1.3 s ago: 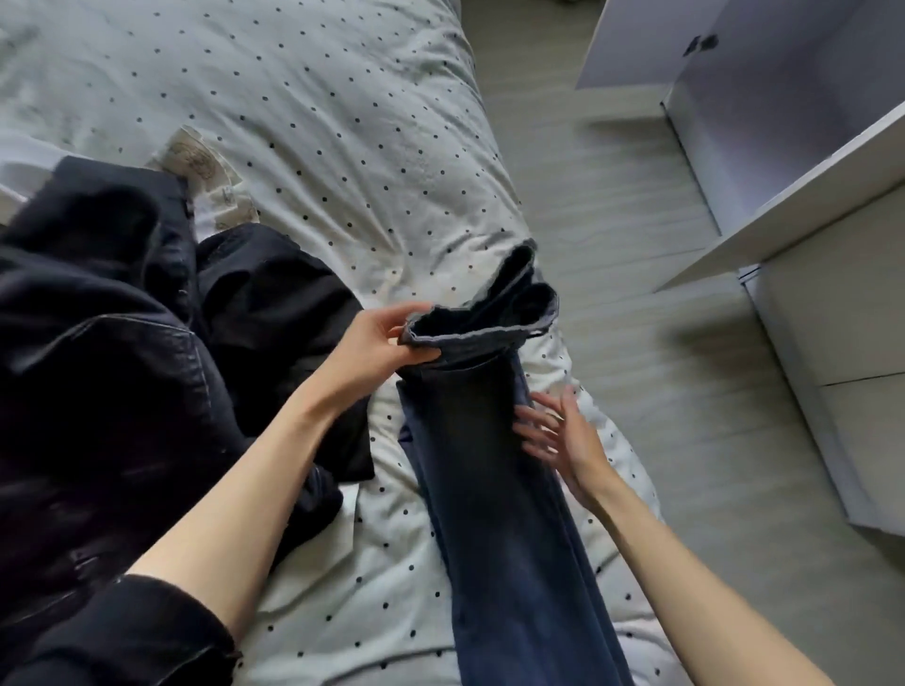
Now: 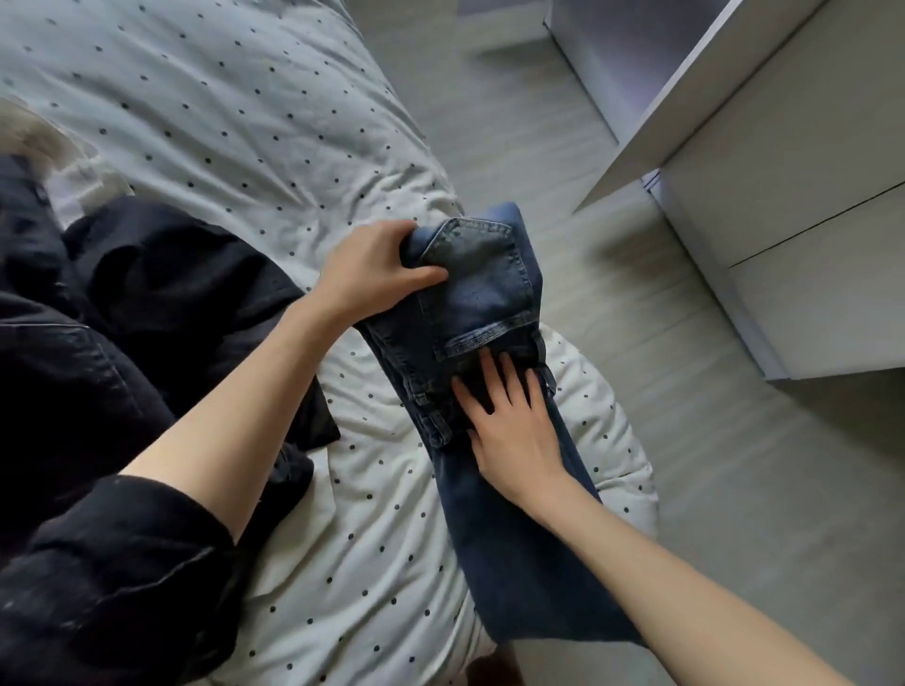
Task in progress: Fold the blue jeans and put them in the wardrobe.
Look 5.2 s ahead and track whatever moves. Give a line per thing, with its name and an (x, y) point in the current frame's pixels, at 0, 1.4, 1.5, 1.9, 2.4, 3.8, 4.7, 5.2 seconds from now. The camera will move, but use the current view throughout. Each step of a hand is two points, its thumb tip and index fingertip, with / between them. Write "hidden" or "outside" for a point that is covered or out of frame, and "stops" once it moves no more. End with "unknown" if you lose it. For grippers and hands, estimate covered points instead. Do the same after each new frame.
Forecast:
blue jeans: (495, 389) (539, 535) (537, 525) (608, 544) (718, 594) (441, 392) (445, 416) (433, 418)
left hand: (445, 269)/(412, 260) (506, 478)/(479, 407) (518, 480)/(492, 421) (613, 500)/(587, 470) (778, 490)/(743, 431) (410, 379)/(427, 350) (439, 365)/(407, 334) (399, 358)/(362, 343)
right hand: (480, 432)/(463, 379) (563, 591)/(565, 562) (557, 584)/(565, 550) (607, 592)/(621, 573) (701, 564)/(732, 551) (515, 347)/(481, 350) (448, 481)/(467, 424) (468, 458)/(489, 421)

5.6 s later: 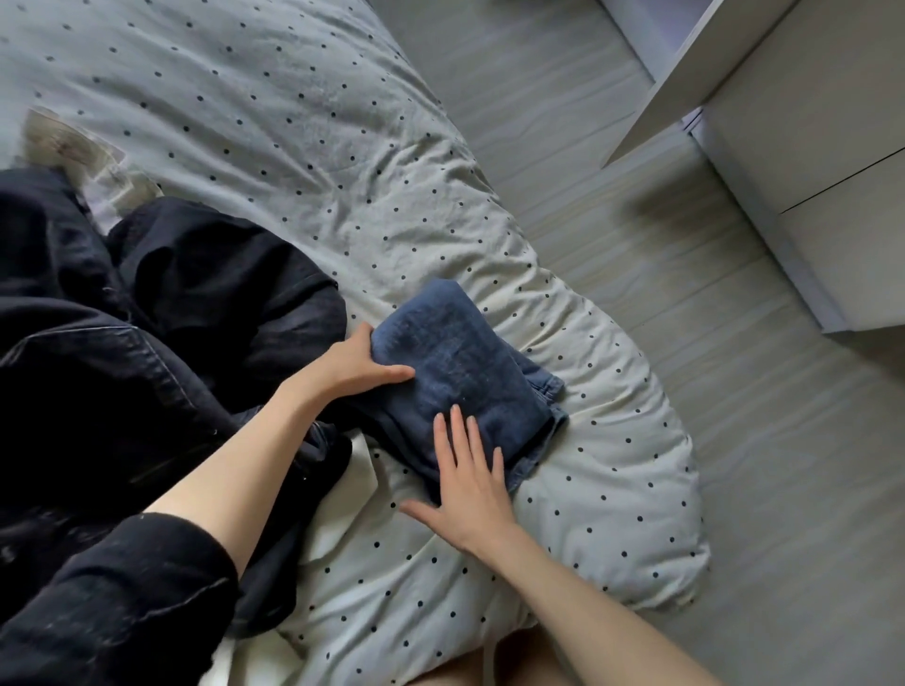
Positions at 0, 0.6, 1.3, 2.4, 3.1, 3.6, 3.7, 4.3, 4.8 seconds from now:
blue jeans: (452, 389) (450, 402) (466, 398) outside outside outside outside hidden hidden
left hand: (415, 372)/(380, 347) (410, 367)/(377, 334) (409, 373)/(389, 326) outside outside outside outside unknown
right hand: (397, 495)/(443, 410) (536, 392)/(585, 368) (487, 376)/(497, 364) outside outside outside outside unknown

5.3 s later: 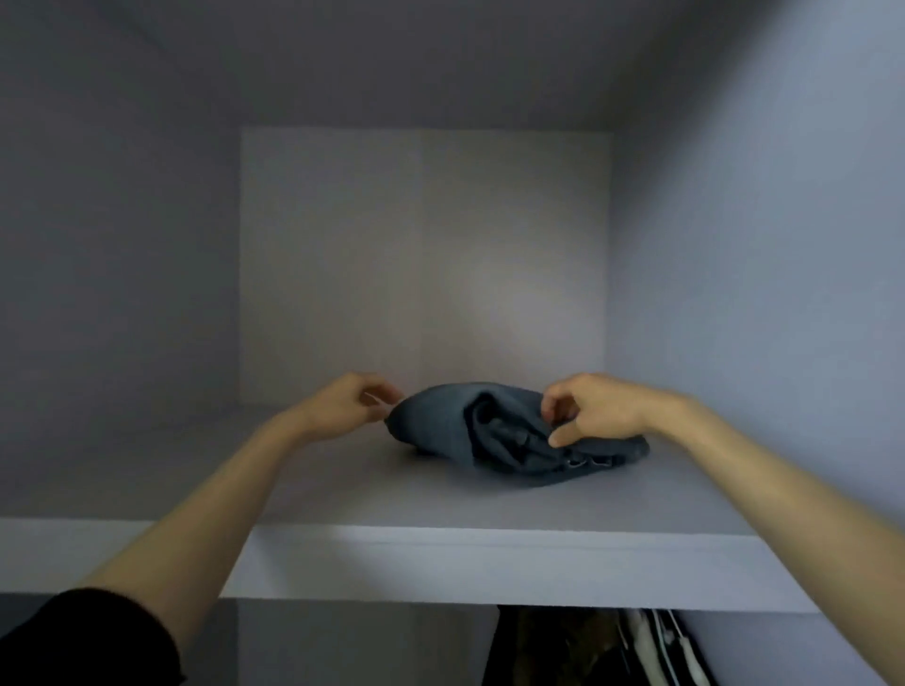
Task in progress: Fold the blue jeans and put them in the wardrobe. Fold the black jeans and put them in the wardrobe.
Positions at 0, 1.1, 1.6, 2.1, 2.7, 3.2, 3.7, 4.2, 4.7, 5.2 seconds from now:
blue jeans: (502, 429) (537, 421) (570, 419) (575, 407) (512, 459) hidden hidden hidden hidden hidden
left hand: (384, 411)/(395, 397) (504, 443)/(516, 395) (527, 446)/(537, 397) (551, 440)/(542, 392) outside/(680, 653) unknown
right hand: (549, 450)/(541, 426) (583, 415)/(575, 416) (594, 442)/(584, 400) (610, 429)/(601, 397) outside unknown

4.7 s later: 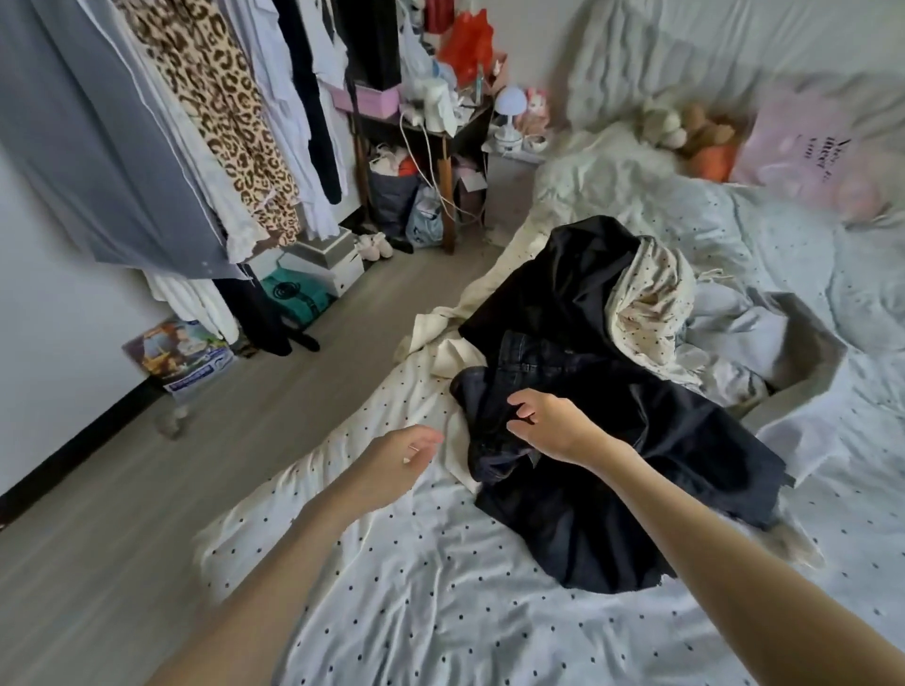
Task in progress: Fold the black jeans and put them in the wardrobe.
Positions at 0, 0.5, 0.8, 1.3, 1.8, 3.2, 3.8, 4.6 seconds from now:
black jeans: (566, 389) (563, 388) (572, 383) (570, 346) (528, 339) (648, 343) (669, 333) (529, 377)
left hand: (431, 445)/(446, 440) (484, 432)/(493, 421) (511, 419)/(512, 403) (493, 302)/(497, 283) (511, 231)/(513, 168) (515, 262)/(508, 239) (497, 276)/(499, 254) (332, 160)/(324, 152)
right hand: (506, 420)/(507, 398) (550, 428)/(537, 415) (553, 406)/(534, 400) (558, 296)/(545, 288) (535, 234)/(525, 228) (822, 62)/(842, 21) outside (758, 23)/outside

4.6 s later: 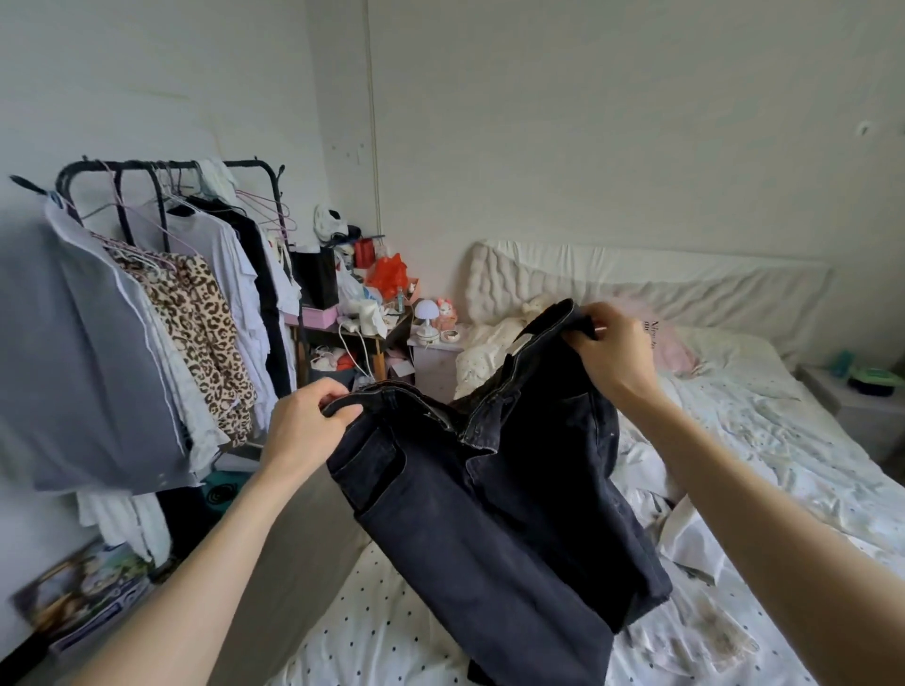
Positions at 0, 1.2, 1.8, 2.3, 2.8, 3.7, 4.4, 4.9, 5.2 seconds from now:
black jeans: (509, 523) outside (68, 669) (410, 565) (482, 543) (494, 593) (494, 593) (490, 630) (491, 656)

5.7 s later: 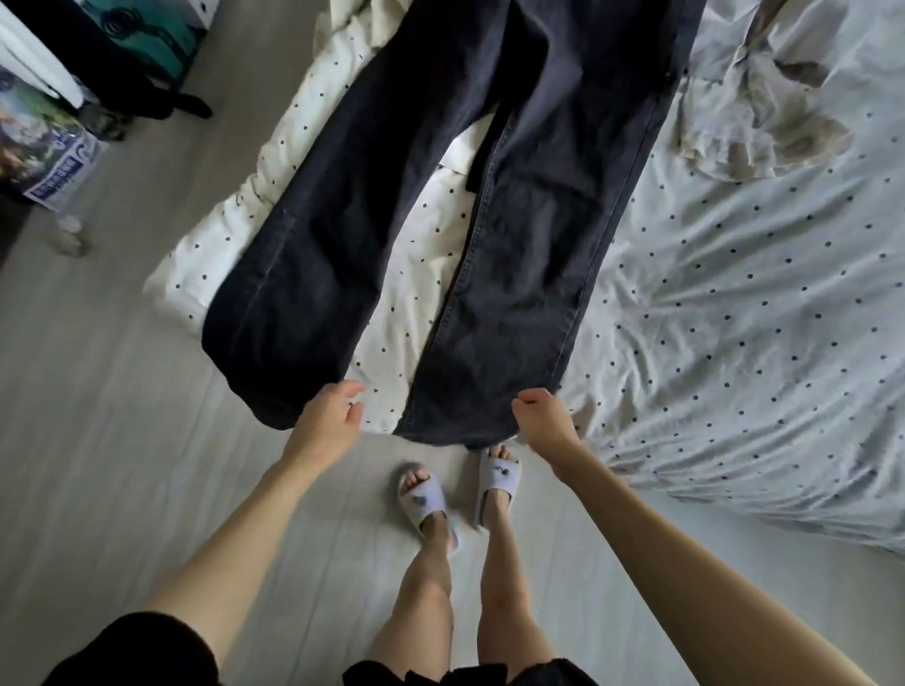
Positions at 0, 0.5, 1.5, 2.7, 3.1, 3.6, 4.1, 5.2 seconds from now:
black jeans: (509, 156) (525, 123) (504, 146) (493, 149) (484, 142) (470, 147) (464, 155) (456, 175)
left hand: (355, 405)/(359, 387) (246, 315)/(232, 288) (194, 324)/(190, 323) (273, 390)/(245, 389) (240, 393)/(244, 393) (214, 392)/(218, 396) (240, 446)/(233, 452) (252, 498)/(248, 472)
right hand: (520, 403)/(519, 409) (355, 322)/(339, 313) (327, 341)/(331, 334) (339, 382)/(333, 366) (330, 375)/(340, 357) (330, 408)/(336, 402) (364, 439)/(369, 443) (389, 474)/(383, 474)

